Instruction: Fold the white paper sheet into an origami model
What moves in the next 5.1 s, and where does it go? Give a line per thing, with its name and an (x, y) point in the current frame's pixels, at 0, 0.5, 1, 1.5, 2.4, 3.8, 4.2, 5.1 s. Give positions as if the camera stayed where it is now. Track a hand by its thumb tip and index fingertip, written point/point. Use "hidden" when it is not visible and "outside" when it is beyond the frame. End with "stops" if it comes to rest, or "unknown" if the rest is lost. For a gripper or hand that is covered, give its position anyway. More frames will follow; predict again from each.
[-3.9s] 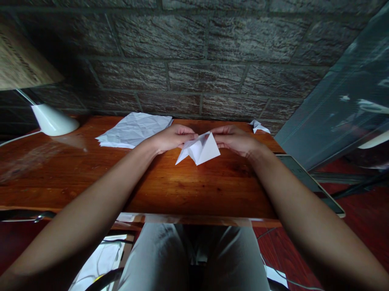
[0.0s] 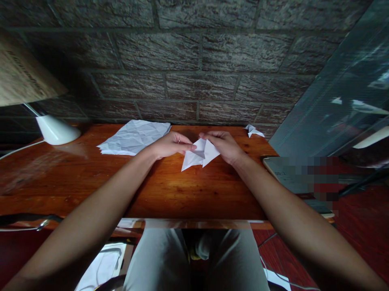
white folded origami paper: (201, 154) (202, 154) (204, 147) (201, 146) (203, 138) (194, 138) (196, 141) (197, 143)
left hand: (198, 149)/(196, 152) (198, 146)/(196, 149) (196, 137)/(195, 140) (195, 135)/(197, 132) (198, 143)/(199, 123) (194, 136)/(193, 131) (195, 139)/(195, 135) (194, 142)/(196, 138)
right hand: (196, 135)/(200, 141) (198, 135)/(202, 141) (204, 127)/(211, 137) (202, 126)/(205, 136) (206, 126)/(211, 135) (201, 139)/(201, 138) (202, 140)/(203, 138) (200, 144)/(199, 139)

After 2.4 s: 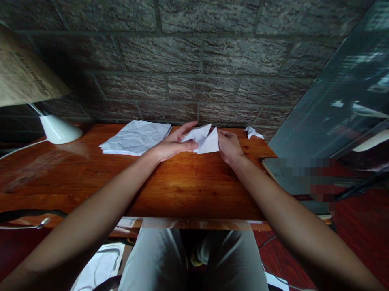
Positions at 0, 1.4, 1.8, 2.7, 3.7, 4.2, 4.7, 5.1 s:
white folded origami paper: (204, 139) (195, 139) (197, 142) (197, 144) (196, 145) (195, 148) stops
left hand: (199, 144)/(200, 124) (195, 137)/(194, 132) (195, 140)/(195, 136) (195, 142)/(197, 139) (196, 135)/(197, 137) (198, 135)/(198, 140) (199, 136)/(199, 142) (200, 140)/(199, 142)
right hand: (207, 127)/(211, 137) (201, 140)/(201, 139) (203, 141)/(203, 139) (201, 145)/(199, 140) (200, 144)/(198, 140) (197, 144)/(199, 141) (195, 146)/(201, 139) (196, 145)/(199, 142)

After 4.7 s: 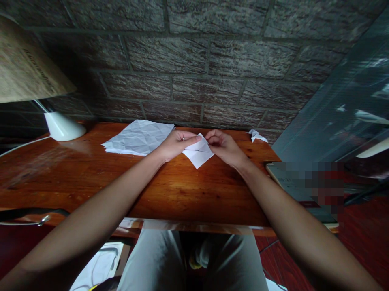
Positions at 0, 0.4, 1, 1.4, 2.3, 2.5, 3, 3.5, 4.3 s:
left hand: (204, 138)/(203, 144) (204, 142)/(203, 143) (203, 146)/(202, 142) (201, 141)/(200, 136) (201, 144)/(201, 136) (204, 145)/(203, 140) (204, 141)/(202, 141) stops
right hand: (200, 148)/(206, 141) (200, 147)/(204, 144) (200, 143)/(199, 142) (206, 134)/(201, 132) (205, 138)/(204, 133) (203, 139)/(201, 137) (204, 138)/(200, 137) (203, 138)/(201, 139) (202, 138)/(210, 135)

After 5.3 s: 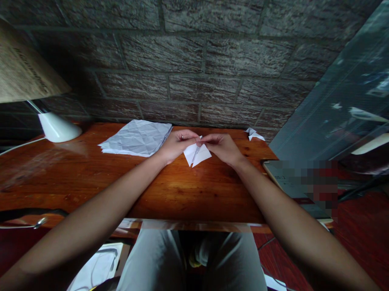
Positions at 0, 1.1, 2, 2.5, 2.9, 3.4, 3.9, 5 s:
white folded origami paper: (197, 153) (195, 162) (197, 165) (197, 165) (197, 165) (200, 161) stops
left hand: (202, 139)/(199, 139) (199, 149)/(201, 150) (197, 147)/(197, 149) (197, 148)/(197, 149) (198, 147)/(198, 149) (205, 142)/(199, 149) (202, 145)/(200, 146) (202, 141)/(197, 148)
right hand: (198, 144)/(197, 144) (194, 161)/(193, 158) (197, 160)/(194, 159) (197, 159)/(194, 157) (196, 157)/(191, 155) (194, 153)/(194, 153) stops

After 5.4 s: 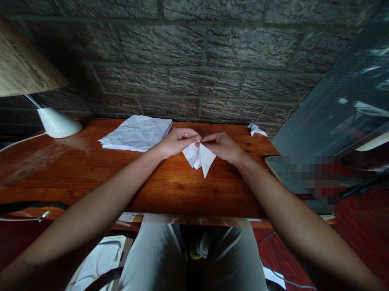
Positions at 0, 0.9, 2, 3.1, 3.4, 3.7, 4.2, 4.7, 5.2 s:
white folded origami paper: (199, 156) (200, 150) (196, 146) (196, 138) (196, 137) (200, 132) (201, 131) (196, 131) (197, 127)
left hand: (204, 139)/(200, 143) (201, 138)/(199, 141) (200, 137)/(199, 126) (200, 135)/(196, 132) (200, 128)/(195, 134) (201, 131)/(200, 131) (202, 130)/(201, 131) (201, 133)/(199, 131) (198, 123)/(199, 130)
right hand: (193, 147)/(195, 149) (197, 140)/(199, 141) (201, 131)/(201, 133) (204, 126)/(202, 129) (205, 123)/(205, 132) (208, 120)/(208, 127) (207, 125)/(208, 126) (207, 119)/(206, 130) (206, 120)/(206, 126)

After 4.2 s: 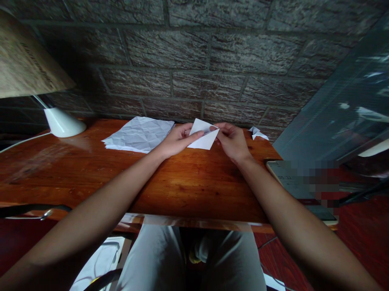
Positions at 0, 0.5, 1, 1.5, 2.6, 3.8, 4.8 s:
white folded origami paper: (203, 134) (199, 134) (200, 130) (200, 136) (192, 134) (200, 142) (207, 135)
left hand: (205, 134)/(203, 134) (204, 136)/(202, 134) (201, 126)/(201, 133) (203, 132)/(201, 136) (193, 120)/(190, 121) (205, 141)/(200, 140) (200, 142)/(209, 141)
right hand: (209, 128)/(210, 129) (210, 123)/(208, 133) (209, 124)/(209, 129) (202, 134)/(202, 139) (194, 142)/(198, 149) (195, 145)/(200, 151) (207, 131)/(207, 128)

